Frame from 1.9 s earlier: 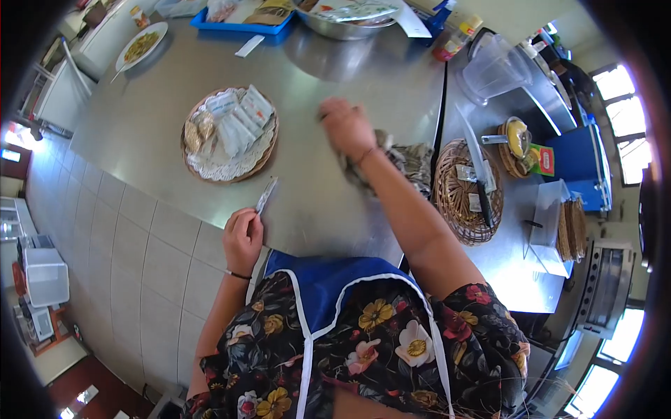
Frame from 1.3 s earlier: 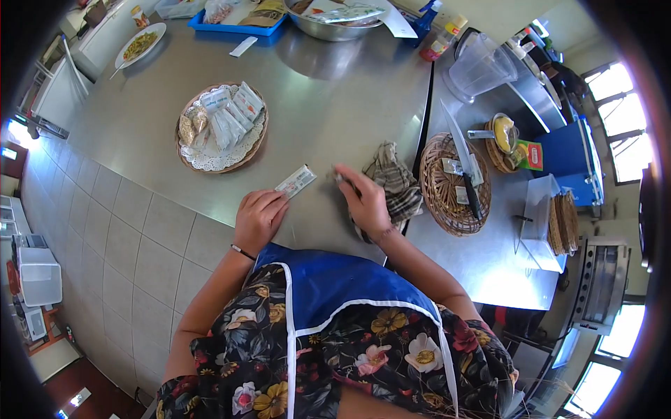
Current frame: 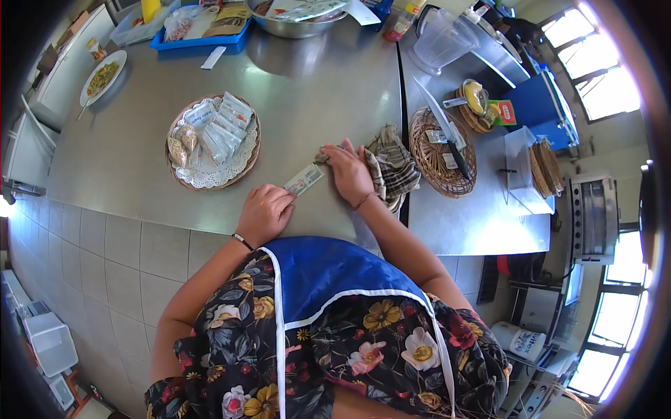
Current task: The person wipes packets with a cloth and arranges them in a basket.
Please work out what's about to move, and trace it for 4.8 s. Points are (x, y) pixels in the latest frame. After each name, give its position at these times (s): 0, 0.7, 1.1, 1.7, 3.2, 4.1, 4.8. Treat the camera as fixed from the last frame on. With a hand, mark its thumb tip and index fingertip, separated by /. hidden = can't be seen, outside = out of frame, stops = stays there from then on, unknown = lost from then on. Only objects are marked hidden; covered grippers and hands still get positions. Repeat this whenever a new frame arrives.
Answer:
checked cloth: (389, 168) (388, 162) (392, 176) (372, 180) (366, 179) (355, 174) (355, 174)
small white packet: (303, 181) (304, 181) (297, 174) (289, 170) (250, 185) (211, 151) (204, 154)
left hand: (291, 208)/(292, 199) (287, 192)/(287, 187) (281, 181)/(281, 178) (275, 179)/(273, 181) (226, 182)/(226, 179) (193, 165)/(189, 155) (200, 169)/(192, 155)
right hand: (331, 165)/(321, 154) (319, 165)/(313, 148) (389, 200)/(384, 194) (288, 186)/(284, 180) (295, 195)/(299, 190) (224, 160)/(226, 156) (213, 165)/(217, 168)

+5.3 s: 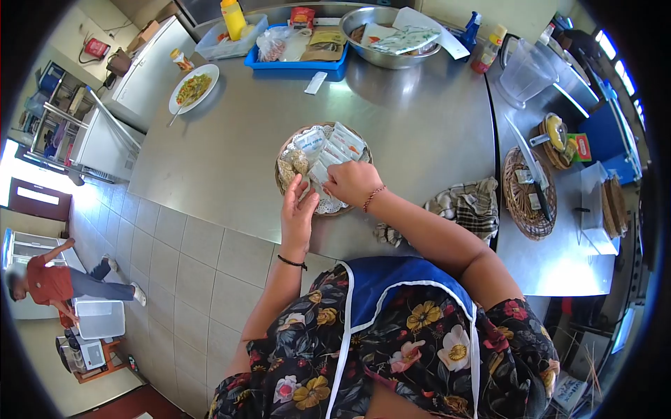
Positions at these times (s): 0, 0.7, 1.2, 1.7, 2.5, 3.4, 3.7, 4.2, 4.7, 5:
checked cloth: (457, 211) (457, 211) (459, 220) (453, 230) (441, 247) (486, 192) (471, 211) (468, 215) (468, 191) (473, 196)
small white packet: (524, 176) (524, 176) hidden hidden (418, 208) (426, 203) (421, 201) (415, 190) (415, 197) (415, 198)
left hand: (313, 195)/(298, 175) (422, 226)/(402, 180) (445, 245)/(445, 217) unknown
right hand: (326, 185)/(338, 184) (485, 193)/(493, 183) (522, 182)/(517, 172) (526, 177)/(523, 171) (432, 220)/(422, 207) (497, 191)/(489, 178) (458, 210)/(456, 195) (415, 231)/(399, 214) (428, 172)/(420, 158) (427, 190)/(420, 177)

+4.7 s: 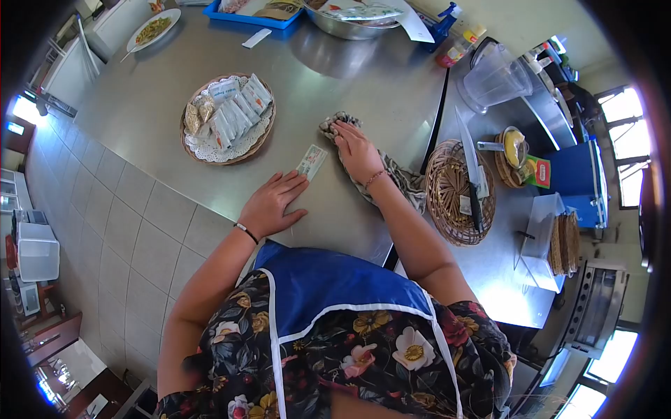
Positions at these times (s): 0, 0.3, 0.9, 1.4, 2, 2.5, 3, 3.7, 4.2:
checked cloth: (380, 171) (384, 178) (392, 189) (377, 204) (379, 204) (378, 204) (374, 201) (402, 201) (382, 196)
small white packet: (311, 162) (310, 163) (309, 182) (299, 184) (288, 187) hidden hidden (300, 179) (295, 187)
left hand: (302, 212)/(306, 181) (303, 208)/(305, 183) (290, 177)/(288, 174) (291, 218)/(292, 201) (289, 217)/(290, 199) (288, 217)/(291, 198) (289, 217)/(292, 198) (288, 182)/(287, 183) (284, 184)/(287, 186)
right hand: (336, 140)/(332, 125) (330, 159)/(326, 144) (361, 154)/(360, 145) (306, 197)/(295, 178) (316, 198)/(304, 182) (315, 194)/(305, 182) (313, 189)/(300, 183) (366, 173)/(364, 156) (328, 185)/(316, 164)

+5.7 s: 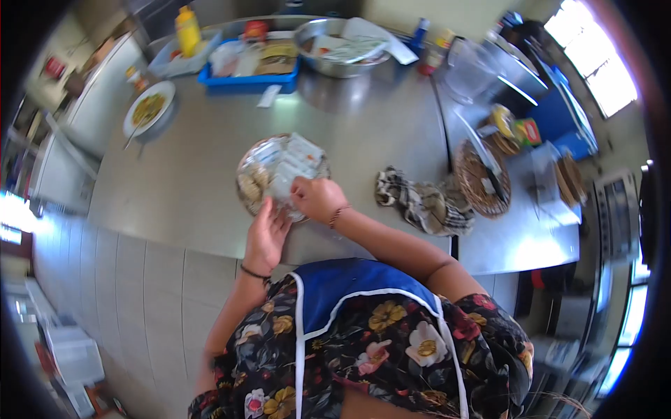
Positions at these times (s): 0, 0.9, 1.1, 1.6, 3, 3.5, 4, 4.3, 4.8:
checked cloth: (425, 203) (425, 203) (425, 203) (425, 203) (425, 215) (424, 215) (427, 211) (442, 205) (441, 203)
small white packet: (493, 162) (493, 162) (491, 161) (504, 152) (373, 212) (373, 213) (374, 220) (375, 225) (382, 222)
left hand: (263, 199)/(273, 195) (389, 223)/(380, 206) (403, 229)/(394, 215) (393, 238)/(387, 228) (378, 257)/(369, 242) (374, 258)/(368, 242) (378, 253)/(375, 242) (374, 246)/(372, 244) (372, 238)/(370, 234)
right hand: (294, 195)/(297, 192) (510, 176)/(508, 177) (496, 168)/(497, 166) (507, 161)/(510, 160) (375, 248)/(361, 233) (376, 248)/(362, 235) (381, 228)/(371, 216) (409, 196)/(405, 191) (410, 191)/(408, 194)

